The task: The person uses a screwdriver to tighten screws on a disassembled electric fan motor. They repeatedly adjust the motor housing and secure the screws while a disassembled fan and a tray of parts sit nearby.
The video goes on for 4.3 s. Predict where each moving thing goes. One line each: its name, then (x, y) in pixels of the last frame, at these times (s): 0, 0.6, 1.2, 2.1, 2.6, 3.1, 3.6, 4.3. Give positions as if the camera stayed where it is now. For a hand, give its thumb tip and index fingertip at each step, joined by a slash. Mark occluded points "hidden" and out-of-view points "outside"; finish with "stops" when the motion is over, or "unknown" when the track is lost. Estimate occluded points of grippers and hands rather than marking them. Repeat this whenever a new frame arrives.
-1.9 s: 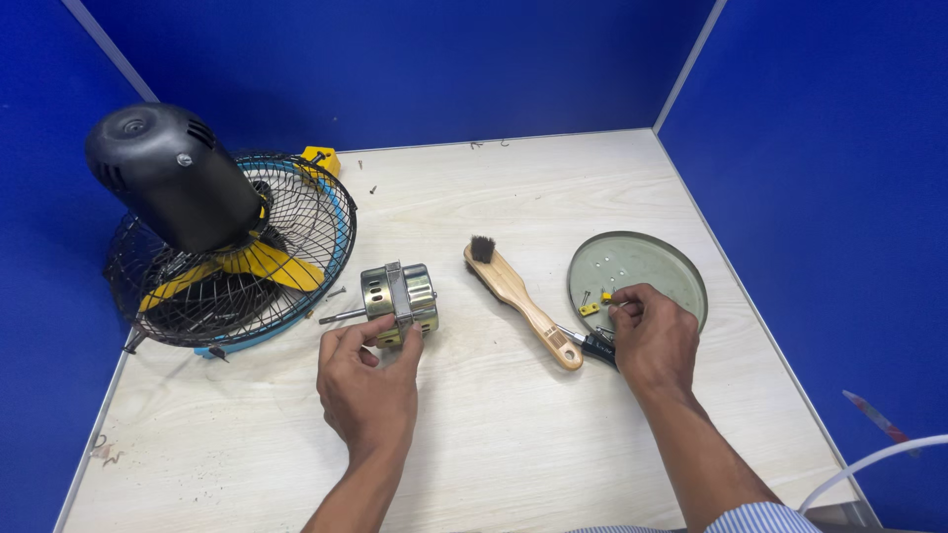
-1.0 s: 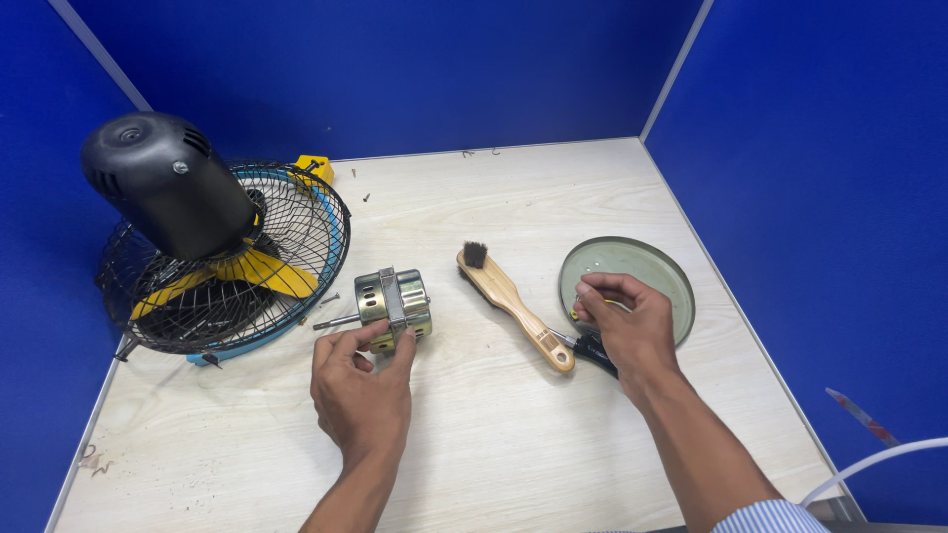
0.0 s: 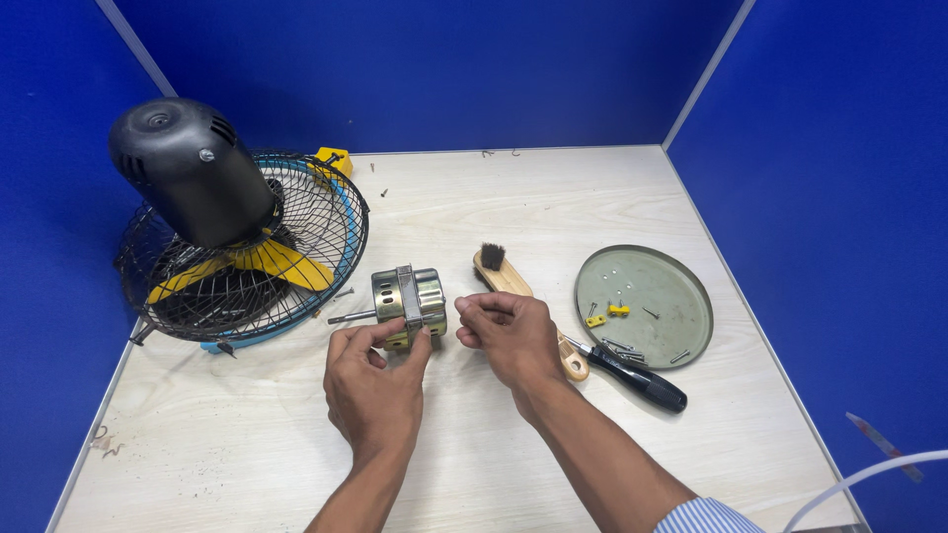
small metal nut: (458, 303) (442, 311) (427, 317) stops
right hand: (457, 307)/(459, 312) (446, 315)/(445, 317) (430, 323)/(429, 323) (435, 314)/(435, 305) (439, 317)/(438, 308) (439, 322)/(440, 314) stops

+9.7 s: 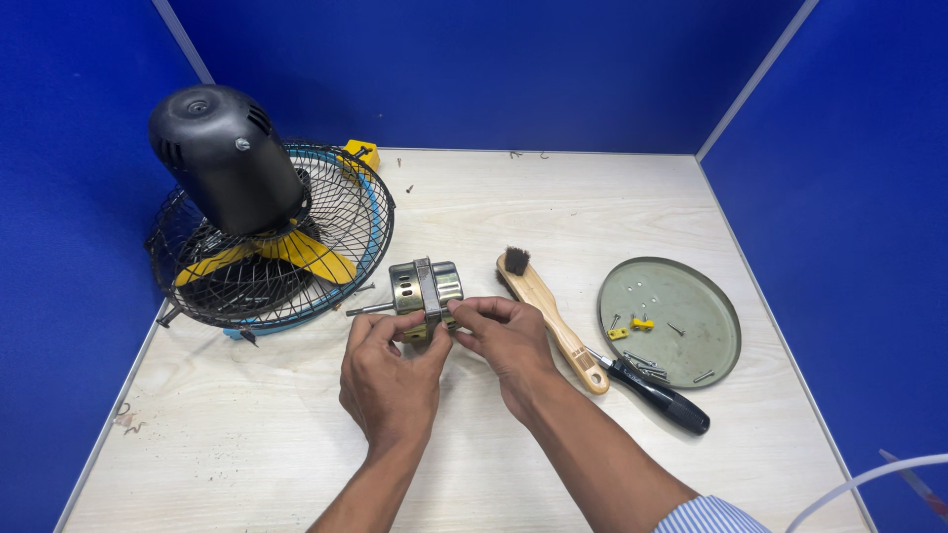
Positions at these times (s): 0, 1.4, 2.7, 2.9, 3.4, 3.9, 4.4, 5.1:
wooden brush: (551, 318) (551, 318) (551, 318) (551, 318) (551, 318) (545, 333) (533, 333) (533, 333)
round green parts tray: (670, 323) (670, 323) (670, 323) (670, 323) (670, 323) (658, 323) (610, 305) (609, 305)
black-handled screwdriver: (643, 386) (643, 386) (643, 386) (643, 386) (643, 386) (676, 416) (669, 407) (632, 389)
small metal nut: (450, 303) (451, 304) (453, 303) (449, 312) (566, 449) stops
right hand: (451, 309)/(451, 313) (455, 309)/(452, 313) (456, 312)/(458, 312) (452, 319)/(456, 317) (578, 317)/(583, 302) (594, 341)/(590, 319) (559, 340)/(559, 325) (605, 339)/(602, 321)

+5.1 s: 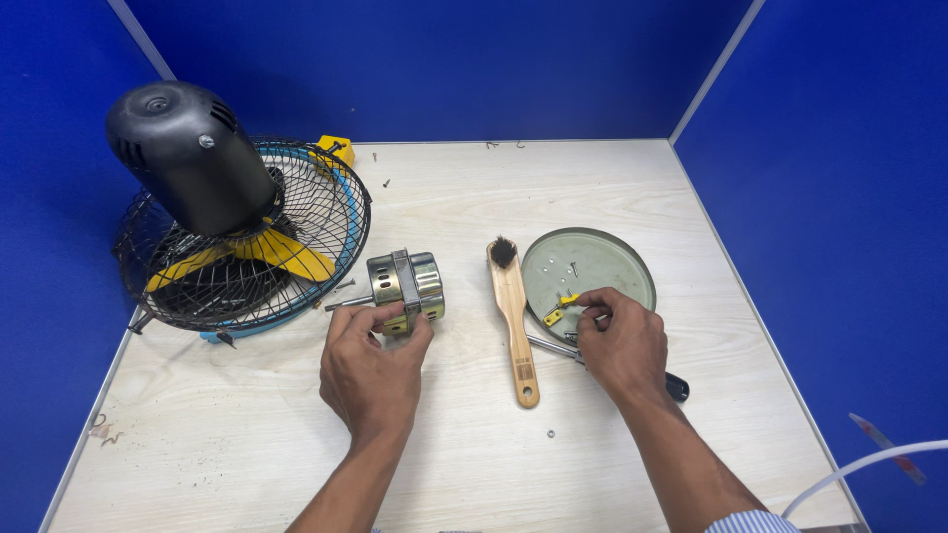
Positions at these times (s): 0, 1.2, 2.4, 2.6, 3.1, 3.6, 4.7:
silver bolt: hidden (620, 314) (594, 323) (588, 298) (473, 291) (440, 299) (431, 300)
right hand: (584, 322)/(581, 305) (624, 328)/(623, 315) (591, 330)/(592, 326) (584, 305)/(582, 298) (465, 298)/(462, 291) (442, 299)/(446, 297) (438, 299)/(438, 295)

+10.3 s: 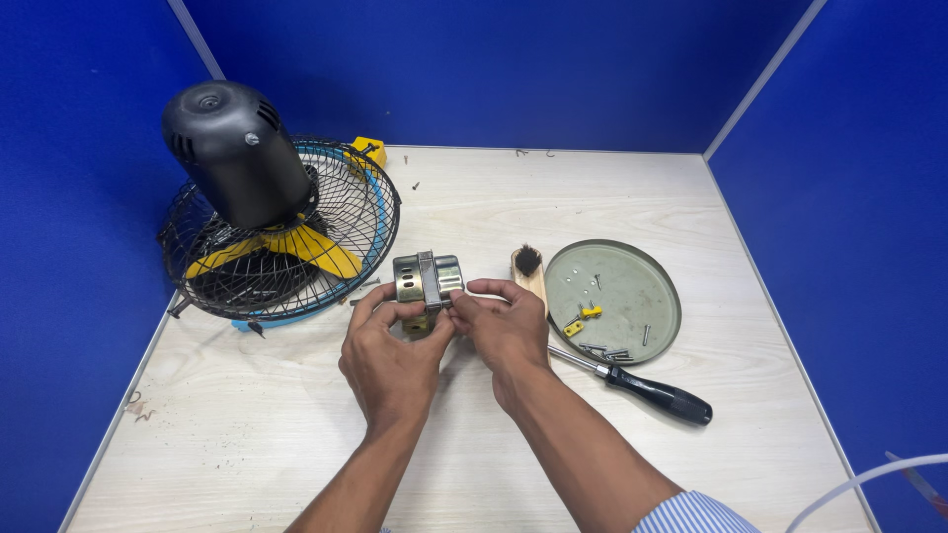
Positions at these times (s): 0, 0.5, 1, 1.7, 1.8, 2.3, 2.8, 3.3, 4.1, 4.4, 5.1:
metal fan motor: (428, 292) (428, 290) (439, 290) (440, 298) (440, 297) (431, 316) (430, 317) (432, 319) (437, 326) (437, 332) (431, 332)
silver bolt: (449, 302) (449, 302) (460, 296) (463, 295) (465, 291) (459, 290) hidden hidden hidden hidden hidden
left hand: (447, 321)/(425, 317) (446, 321)/(428, 316) (428, 321)/(430, 316) (451, 318)/(452, 286) (442, 317)/(446, 289) (460, 324)/(455, 283) (458, 308)/(444, 278) (454, 300)/(432, 280) (412, 298)/(423, 296) (415, 303)/(421, 307) (410, 299)/(416, 305)
right hand: (452, 297)/(465, 289) (454, 305)/(464, 292) (465, 297)/(475, 292) (468, 297)/(476, 295) (471, 294)/(478, 292) (463, 288)/(473, 279) (460, 297)/(469, 271) (421, 333)/(470, 287) (461, 310)/(454, 291) (460, 310)/(454, 292) (583, 378)/(576, 358)

